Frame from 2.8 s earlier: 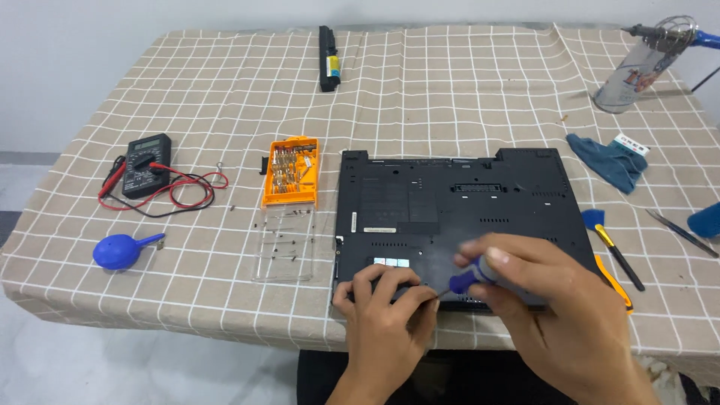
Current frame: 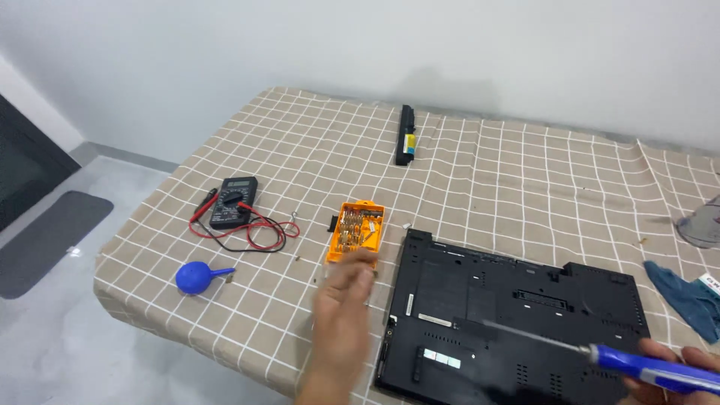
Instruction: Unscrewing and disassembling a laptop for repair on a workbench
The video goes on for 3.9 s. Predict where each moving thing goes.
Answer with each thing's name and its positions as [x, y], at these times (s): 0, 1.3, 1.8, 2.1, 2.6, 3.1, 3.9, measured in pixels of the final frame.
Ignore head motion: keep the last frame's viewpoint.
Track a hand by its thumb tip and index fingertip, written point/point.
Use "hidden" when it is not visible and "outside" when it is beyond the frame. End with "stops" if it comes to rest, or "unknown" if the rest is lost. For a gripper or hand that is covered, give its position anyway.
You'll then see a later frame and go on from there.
blue and grey screwdriver: [616, 360] [545, 334] [536, 321] [543, 314] [525, 224] [479, 211] [500, 221]
left hand: [369, 272]/[373, 270] [406, 294]/[405, 297] [412, 291]/[413, 292] [406, 287]/[412, 284] [400, 226]/[405, 224] [408, 240]/[412, 230] [376, 269]/[379, 258]
right hand: [701, 356]/[687, 353] [624, 325]/[633, 327] [612, 323]/[654, 338] [614, 321]/[657, 337] [571, 215]/[606, 209] [510, 195]/[536, 188] [540, 203]/[556, 192]

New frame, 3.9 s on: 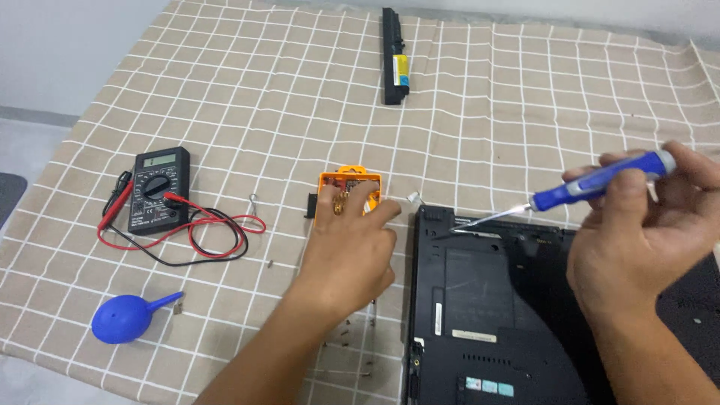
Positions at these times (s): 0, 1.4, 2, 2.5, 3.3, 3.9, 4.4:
left hand: [380, 266]/[381, 248] [380, 212]/[382, 213] [422, 226]/[433, 234] [439, 233]/[432, 238] [439, 238]/[440, 237] [439, 236]/[435, 238] [438, 238]/[435, 231]
right hand: [635, 169]/[672, 153] [616, 153]/[644, 148] [620, 152]/[648, 148] stops

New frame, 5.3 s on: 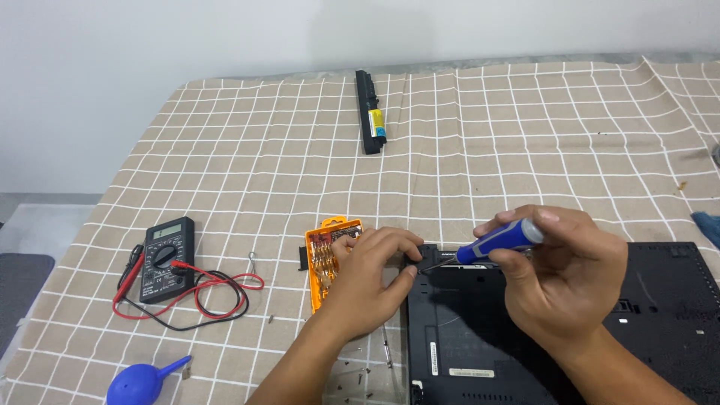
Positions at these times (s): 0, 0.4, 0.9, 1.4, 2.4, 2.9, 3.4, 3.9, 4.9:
blue and grey screwdriver: [481, 249] [469, 252] [452, 251] [458, 259] [463, 256] [455, 249] [460, 260] [452, 250] [455, 248]
left hand: [411, 269]/[418, 264] [410, 272]/[417, 273] [413, 275]/[418, 270] [413, 274]/[418, 274] [410, 272]/[418, 266] [409, 273]/[416, 265] [410, 272]/[416, 266] [407, 273]/[416, 263] [353, 324]/[364, 325]
right hand: [497, 258]/[542, 216] [487, 267]/[512, 227] [474, 255]/[475, 229] [457, 263]/[486, 243] [461, 263]/[496, 251] [484, 247]/[489, 237] [463, 260]/[513, 257] [480, 252]/[500, 249] [475, 244]/[515, 225]

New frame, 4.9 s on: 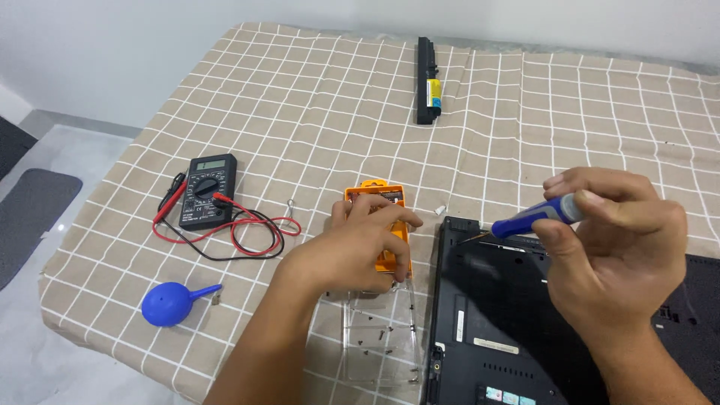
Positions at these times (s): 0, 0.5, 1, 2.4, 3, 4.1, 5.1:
blue and grey screwdriver: [521, 223] [547, 227] [551, 234] [594, 234] [585, 233] [465, 282] [535, 251]
left hand: [384, 285]/[395, 287] [394, 287]/[400, 280] [397, 301]/[387, 289] [394, 311]/[388, 298] [396, 305]/[394, 297] [400, 308]/[398, 297] [404, 286]/[406, 281]
right hand: [543, 222]/[597, 207] [583, 217]/[642, 208] [612, 210]/[657, 192] [666, 203]/[704, 194] [653, 202]/[690, 194] [475, 269]/[501, 247] [576, 228]/[617, 214]

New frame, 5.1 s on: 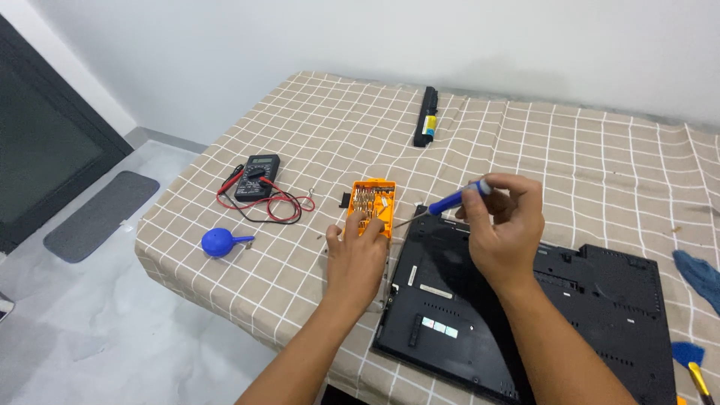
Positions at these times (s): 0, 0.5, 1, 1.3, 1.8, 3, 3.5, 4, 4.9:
blue and grey screwdriver: [446, 204] [461, 198] [463, 198] [486, 188] [524, 344] outside outside outside outside
left hand: [381, 253]/[383, 249] [380, 263]/[384, 255] [382, 262]/[383, 260] [369, 262]/[367, 260] [389, 307]/[399, 310] [503, 359]/[511, 361] [561, 402]/[565, 404] outside outside
right hand: [469, 189]/[493, 181] [488, 181]/[510, 177] [493, 178]/[514, 176] [531, 169]/[555, 169] [633, 403]/[672, 380] outside outside outside outside

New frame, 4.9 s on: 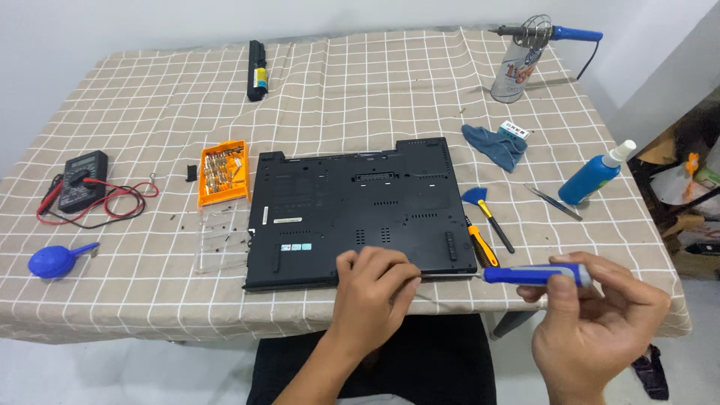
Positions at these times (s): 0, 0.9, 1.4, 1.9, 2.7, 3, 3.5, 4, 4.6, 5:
blue and grey screwdriver: [510, 275] [461, 262] [430, 228] [420, 214] [412, 213] [418, 214] [431, 218] [435, 219] [495, 209] [426, 258]
left hand: [416, 275]/[415, 279] [405, 263]/[406, 255] [405, 265]/[404, 261] [404, 260]/[405, 265] [403, 265]/[402, 263] [405, 268]/[402, 257] [406, 270]/[403, 258] [405, 271]/[405, 259] [403, 273]/[398, 257] [381, 270]/[392, 280]
right hand: [560, 268]/[604, 272] [478, 285]/[513, 260] [427, 240]/[451, 213] [434, 213]/[450, 203] [424, 214]/[439, 212] [422, 229]/[440, 196] [442, 229]/[461, 195] [445, 230]/[468, 195] [535, 192]/[569, 182] [467, 266]/[494, 232]

